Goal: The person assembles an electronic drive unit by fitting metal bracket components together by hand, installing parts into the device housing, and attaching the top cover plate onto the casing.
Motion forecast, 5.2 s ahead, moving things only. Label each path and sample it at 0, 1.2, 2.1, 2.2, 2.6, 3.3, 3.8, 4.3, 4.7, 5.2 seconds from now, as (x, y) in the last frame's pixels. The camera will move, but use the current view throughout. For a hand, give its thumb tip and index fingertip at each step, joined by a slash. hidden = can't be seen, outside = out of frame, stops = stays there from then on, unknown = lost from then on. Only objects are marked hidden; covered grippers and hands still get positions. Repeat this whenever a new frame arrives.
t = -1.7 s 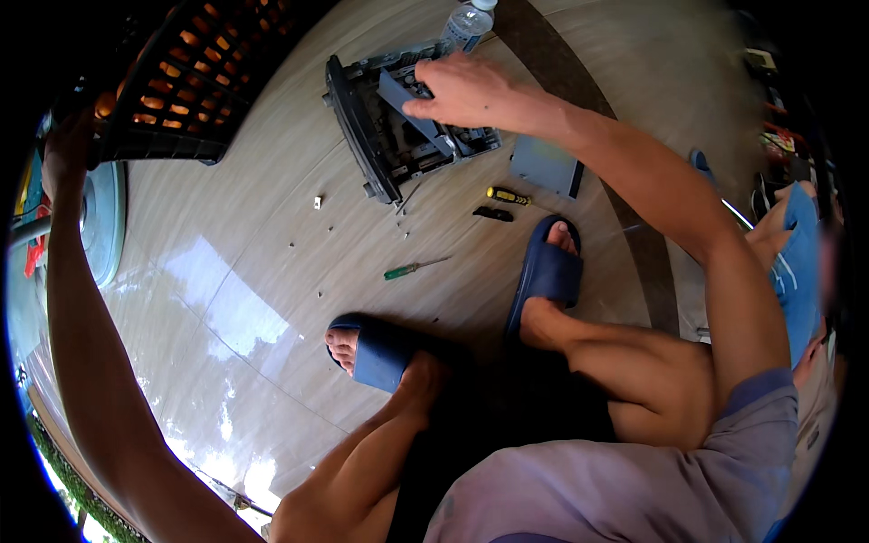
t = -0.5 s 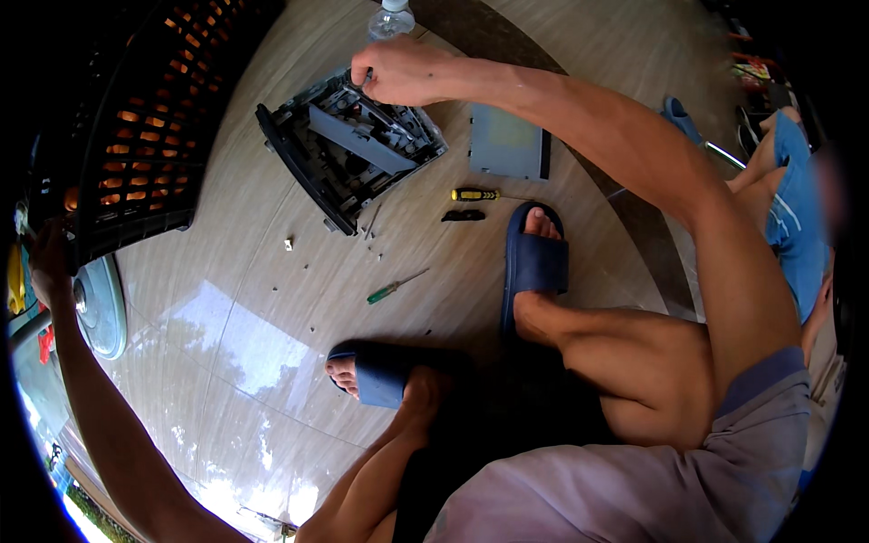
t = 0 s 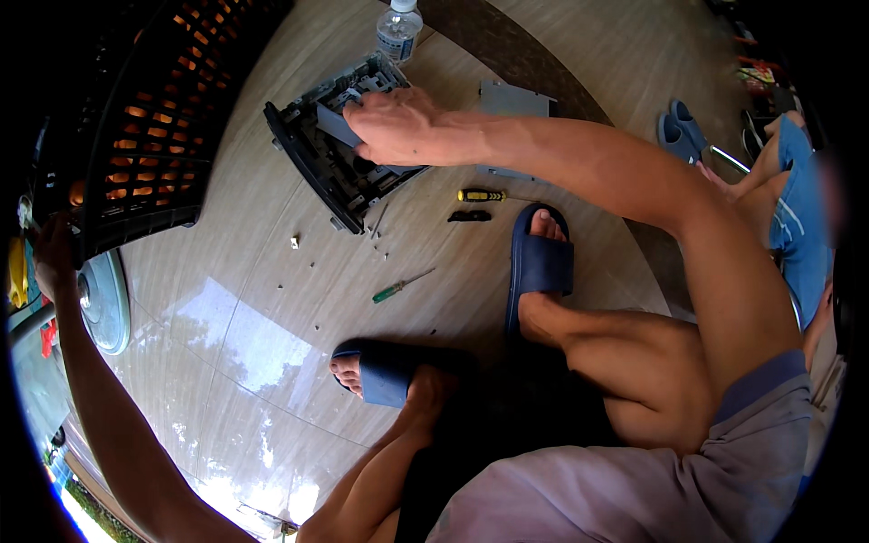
gray metal cover plate with yellow patch: (515, 119) (515, 119) (515, 119) (515, 119) (515, 119) (498, 135) (503, 130) (556, 90) (497, 60) (417, 126)
left hand: (60, 211)/(56, 211) (57, 212)/(56, 210) (58, 217)/(53, 212) (60, 212)/(55, 208) (63, 206)/(63, 213) (168, 90)/(183, 67) (488, 119)/(454, 98) (523, 73)/(502, 72) (450, 57)/(439, 79) (344, 145)/(347, 153)
right hand: (365, 144)/(368, 118) (354, 112)/(359, 105) (386, 69)/(400, 70) (432, 43)/(439, 46) (645, 393)/(635, 377) (526, 142)/(563, 111) (535, 128)/(537, 123) (612, 96)/(604, 87) (583, 56)/(567, 43) (481, 82)/(474, 92)

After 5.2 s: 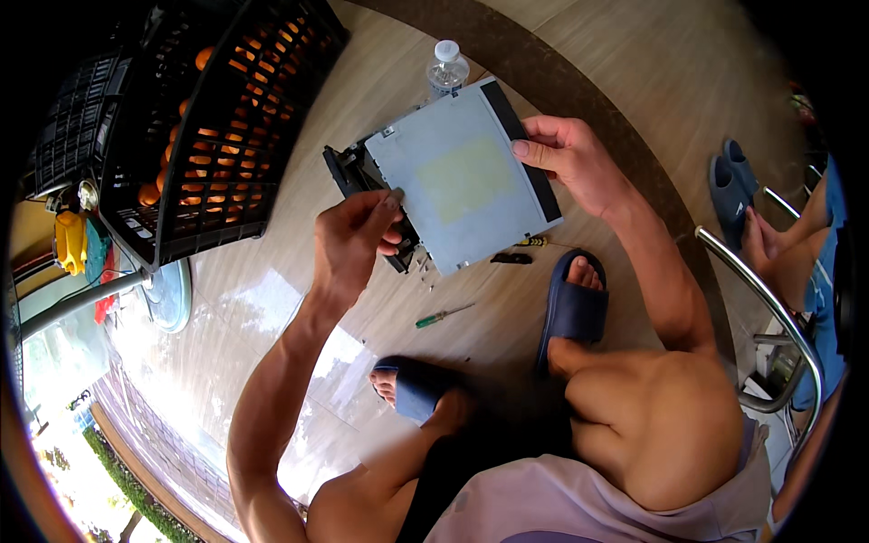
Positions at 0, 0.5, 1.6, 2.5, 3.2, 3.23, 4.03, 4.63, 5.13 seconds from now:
drive housing with black front panel: (377, 197) (377, 197) (395, 186) (398, 188) (399, 186) (400, 186) (398, 187) (400, 194) (399, 203)
gray metal cover plate with yellow patch: (463, 176) (448, 167) (418, 174) (418, 175) (418, 175) (417, 175) (417, 176) (418, 184) (417, 195)
left hand: (392, 197)/(397, 201) (367, 213)/(346, 195) (372, 219)/(348, 190) (370, 220)/(346, 190) (369, 219)/(346, 187) (369, 219)/(346, 188) (374, 205)/(335, 189) (380, 172)/(332, 168) (383, 174)/(334, 166)
right hand: (517, 144)/(512, 150) (488, 134)/(485, 141) (450, 135)/(450, 141) (449, 138)/(452, 147) (449, 143)/(452, 144) (448, 144)/(452, 144) (448, 140)/(462, 127) (478, 86)/(481, 108) (430, 133)/(437, 157)

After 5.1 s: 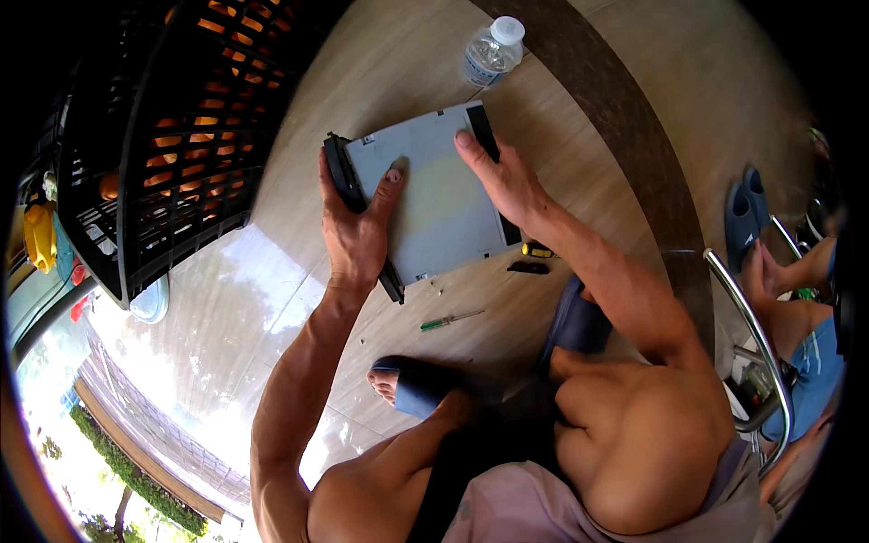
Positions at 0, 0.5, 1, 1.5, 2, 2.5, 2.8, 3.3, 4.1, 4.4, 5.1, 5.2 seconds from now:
left hand: (398, 170)/(331, 149) (397, 172)/(332, 144) (394, 173)/(331, 143) (388, 165)/(340, 138) (361, 159)/(326, 138) (347, 159)/(337, 135) (330, 165)/(341, 137) (323, 170)/(333, 137) stops
right hand: (463, 126)/(458, 146) (465, 130)/(459, 121) (462, 134)/(468, 111) (469, 137)/(485, 125) (460, 147)/(492, 128) (481, 147)/(481, 139) (473, 132)/(466, 123) (480, 169)/(474, 152) (479, 163)/(471, 149) stops

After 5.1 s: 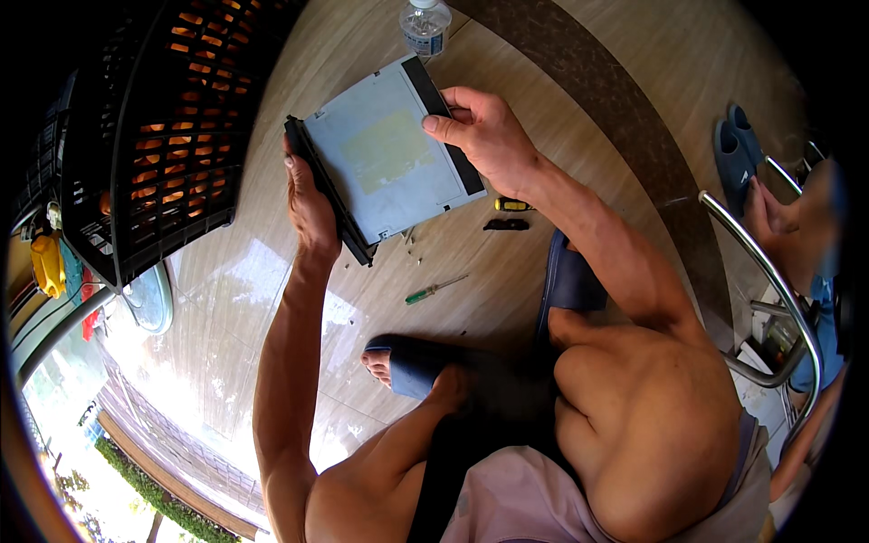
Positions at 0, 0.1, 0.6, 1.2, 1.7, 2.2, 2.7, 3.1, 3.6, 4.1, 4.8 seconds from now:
left hand: (290, 152)/(299, 129) (290, 152)/(299, 129) (289, 154)/(303, 128) (286, 155)/(306, 130) (286, 153)/(305, 128) (290, 153)/(302, 130) (289, 153)/(298, 127) (330, 141)/(301, 128) (340, 147)/(304, 129) stops
right hand: (425, 118)/(419, 108) (426, 119)/(420, 109) (437, 113)/(432, 105) (437, 114)/(433, 111) (425, 122)/(424, 119) (424, 119)/(436, 126) (419, 105)/(432, 120) (415, 114)/(457, 115) (425, 114)/(455, 114) (428, 107)/(433, 78) (432, 113)/(434, 86)

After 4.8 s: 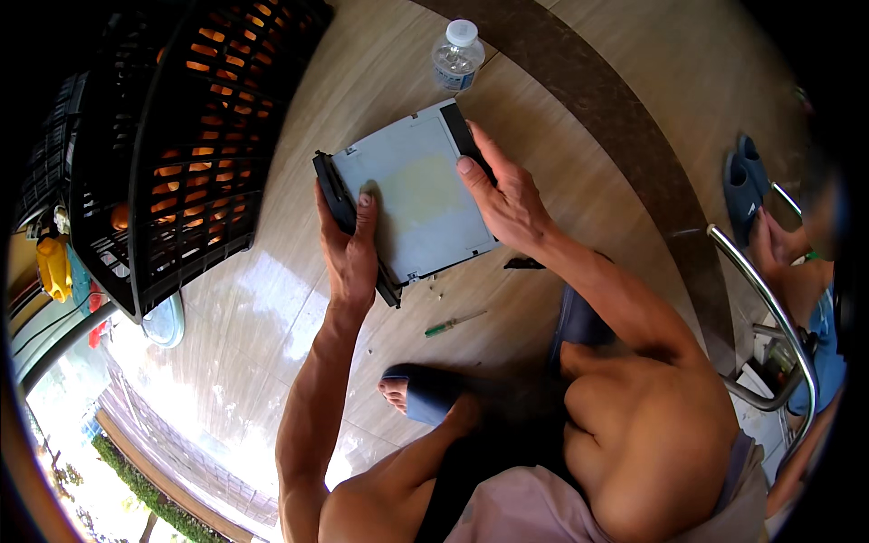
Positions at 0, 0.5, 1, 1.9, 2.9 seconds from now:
drive housing with black front panel: (396, 202) (399, 202) (403, 201) (392, 237) (369, 243)
gray metal cover plate with yellow patch: (414, 191) (416, 193) (417, 195) (408, 233) (382, 246)
left hand: (370, 190)/(332, 174) (368, 201)/(329, 181) (364, 206)/(331, 183) (365, 219)/(331, 167) (326, 216)/(325, 185)
right hand: (463, 157)/(464, 125) (465, 168)/(475, 140) (464, 166)/(464, 146) (454, 218)/(462, 212) (434, 246)/(427, 244)

